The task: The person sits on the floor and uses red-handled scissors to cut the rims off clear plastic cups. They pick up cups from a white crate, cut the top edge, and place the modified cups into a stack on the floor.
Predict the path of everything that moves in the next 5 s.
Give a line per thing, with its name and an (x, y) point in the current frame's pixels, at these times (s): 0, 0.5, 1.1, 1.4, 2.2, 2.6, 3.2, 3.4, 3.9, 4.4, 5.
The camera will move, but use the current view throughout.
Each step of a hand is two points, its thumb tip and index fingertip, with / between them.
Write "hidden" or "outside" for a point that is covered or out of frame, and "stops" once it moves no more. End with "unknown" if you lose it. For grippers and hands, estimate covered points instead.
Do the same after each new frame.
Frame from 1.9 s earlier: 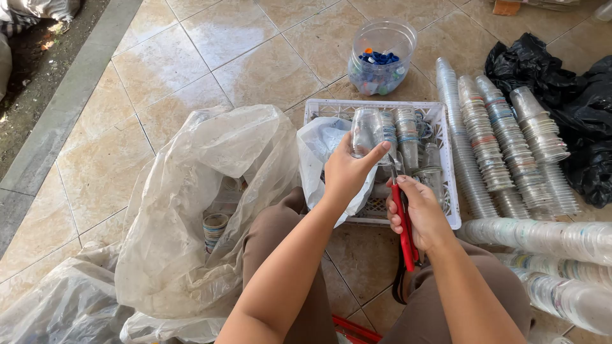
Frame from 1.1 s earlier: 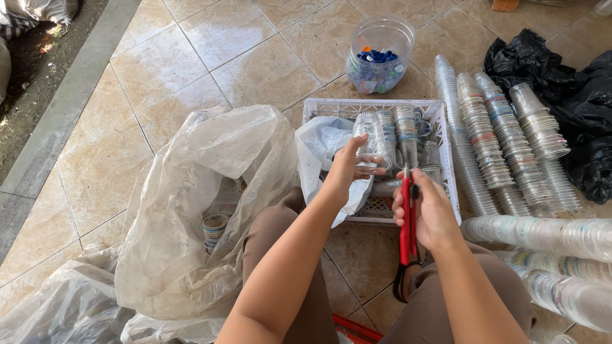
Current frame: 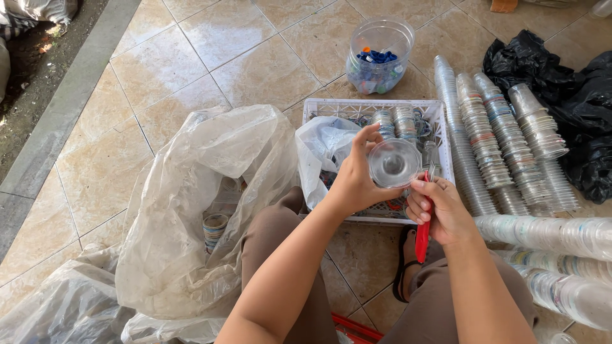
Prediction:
red-handled cutter: (424, 216) (419, 214) (378, 201) (367, 195) (421, 204) (435, 208) (442, 206) (439, 211) (432, 212) (433, 209) (424, 203)
clear plastic cup: (394, 163) (383, 176) (295, 147) (309, 155) (389, 183) (412, 170) (411, 177) (409, 187) (401, 208) (407, 198) (400, 201)
left hand: (403, 186)/(374, 123) (399, 204)/(388, 146) (314, 152)/(282, 127) (337, 168)/(277, 121) (398, 210)/(370, 144) (406, 195)/(407, 153) (402, 165)/(413, 159) (412, 178)/(412, 152) (406, 176)/(402, 180) (394, 170)/(389, 172) (391, 175)/(386, 178)
right hand: (416, 182)/(418, 181) (407, 187)/(405, 187) (354, 171)/(353, 167) (349, 169)/(350, 166) (410, 181)/(407, 168) (426, 186)/(429, 159) (430, 185)/(430, 162) (426, 187)/(421, 168) (418, 182)/(409, 170) (431, 174)/(428, 173) (415, 189)/(426, 175)

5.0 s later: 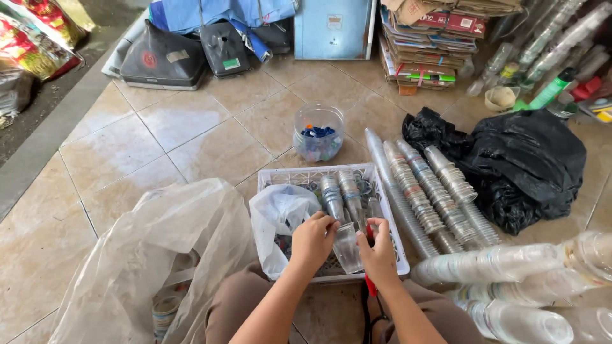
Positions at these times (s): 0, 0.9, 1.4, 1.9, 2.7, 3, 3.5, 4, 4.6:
red-handled cutter: (370, 248) (363, 232) (360, 233) (364, 233) (363, 231) (362, 230) (363, 231) (371, 228) (373, 230)
clear plastic cup: (348, 247) (339, 224) (343, 223) (344, 219) (341, 211) (342, 211) (343, 210) (350, 214) (367, 205)
left hand: (337, 225)/(333, 228) (341, 218)/(337, 222) (337, 215)/(334, 218) (342, 212)/(339, 215) (344, 209)/(341, 211) (343, 207)/(342, 209) (342, 207)/(341, 210) (340, 206)/(340, 210) (347, 218)/(349, 221)
right hand: (360, 236)/(368, 223) (354, 233)/(356, 217) (352, 237)/(356, 220) (356, 236)/(359, 218) (356, 228)/(359, 212) (356, 228)/(358, 213) (356, 228)/(356, 215) (361, 229)/(367, 211) (352, 231)/(357, 221)

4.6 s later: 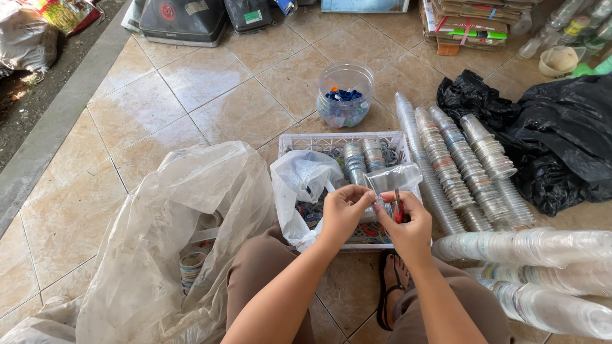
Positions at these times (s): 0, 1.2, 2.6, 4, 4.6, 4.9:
red-handled cutter: (398, 208) (405, 209) (397, 229) (397, 214) (401, 215) (404, 217)
clear plastic cup: (394, 181) (364, 192) (340, 185) (350, 186) (350, 197) (346, 198)
left hand: (371, 194)/(372, 197) (367, 193)/(359, 190) (344, 176)/(340, 179) (371, 213)/(356, 175) (375, 220)/(351, 186) (370, 222)/(344, 187)
right hand: (375, 208)/(381, 198) (387, 207)/(388, 206) (405, 191)/(393, 192) (384, 211)/(403, 184) (386, 214)/(403, 191) (388, 214)/(405, 190)

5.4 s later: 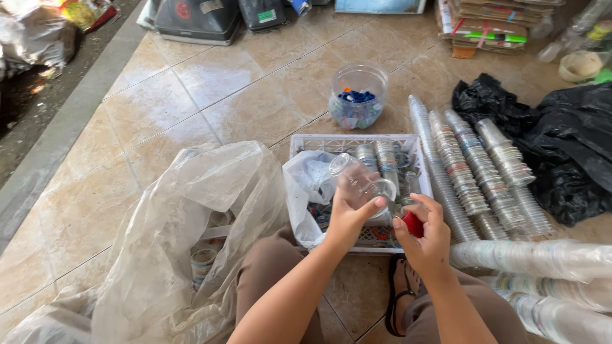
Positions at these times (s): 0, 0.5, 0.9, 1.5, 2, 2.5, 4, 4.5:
red-handled cutter: (411, 222) (392, 223) (399, 220) (402, 227) (400, 231) (400, 233) (412, 237) (410, 234)
clear plastic cup: (361, 182) (340, 191) (349, 201) (343, 199) (345, 202) (349, 207) (365, 225) (368, 215)
left hand: (388, 202)/(363, 171) (352, 188)/(335, 182) (355, 204)/(340, 181) (346, 204)/(336, 178) (350, 208)/(338, 178) (352, 214)/(341, 183) (374, 242)/(360, 206) (379, 233)/(365, 194)
right hand: (392, 220)/(411, 196) (376, 222)/(388, 205) (384, 216)/(397, 204) (384, 226)/(400, 207) (383, 229)/(399, 209) (382, 232)/(405, 210) (391, 242)/(391, 224) (392, 223)/(392, 230)

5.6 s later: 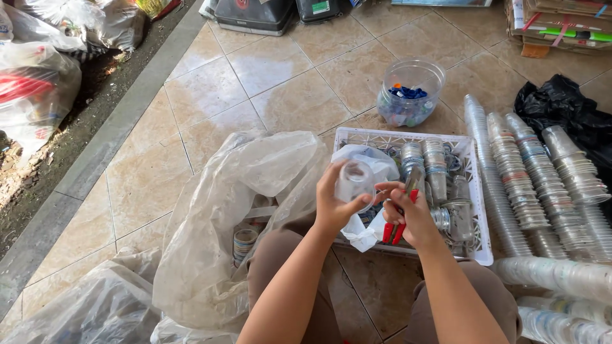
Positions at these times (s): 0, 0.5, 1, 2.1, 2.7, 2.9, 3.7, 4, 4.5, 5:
red-handled cutter: (402, 208) (414, 219) (430, 220) (426, 219) (430, 212) (427, 218) (430, 225) (431, 220) (438, 224) (440, 223)
clear plastic cup: (355, 183) (365, 182) (369, 184) (392, 177) (388, 184) (383, 182) (385, 182) (384, 184) (393, 189) (382, 189)
left hand: (377, 200)/(357, 163) (343, 175)/(374, 165) (351, 162)/(361, 155) (405, 180)/(378, 158) (388, 169)/(384, 168) (384, 173)/(372, 162) (402, 185)/(378, 167) (397, 182)/(372, 169) (416, 191)/(383, 171) (396, 190)/(379, 176)
right hand: (393, 190)/(379, 186) (404, 207)/(403, 214) (406, 204)/(412, 181) (409, 205)/(405, 205) (427, 207)/(426, 195) (419, 212)/(415, 217) (413, 218)/(421, 219) (411, 214)/(426, 216) (422, 217)/(430, 217) (423, 218)/(433, 221)

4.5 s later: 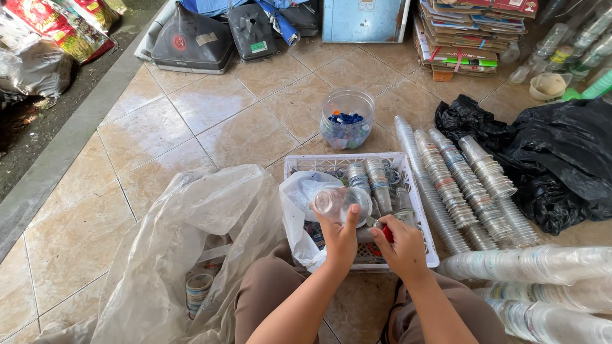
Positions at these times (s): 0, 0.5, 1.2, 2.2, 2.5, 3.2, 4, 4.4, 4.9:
clear plastic cup: (341, 205) (332, 207) (332, 208) (341, 218) (347, 226) (346, 232) (336, 218) (345, 211) (341, 208)
left hand: (361, 204)/(331, 190) (344, 206)/(328, 195) (339, 207)/(309, 197) (366, 214)/(337, 206) (365, 228)/(345, 212) (360, 235)/(342, 220) (346, 223)/(335, 202) (366, 215)/(317, 199) (351, 212)/(323, 189)
right hand: (370, 228)/(377, 228) (371, 228)/(381, 231) (358, 234)/(372, 230) (374, 233)/(378, 234) (384, 232)/(384, 244) (380, 229)/(382, 243) (384, 231)/(383, 245) (378, 226)/(373, 245) (375, 232)/(374, 238)

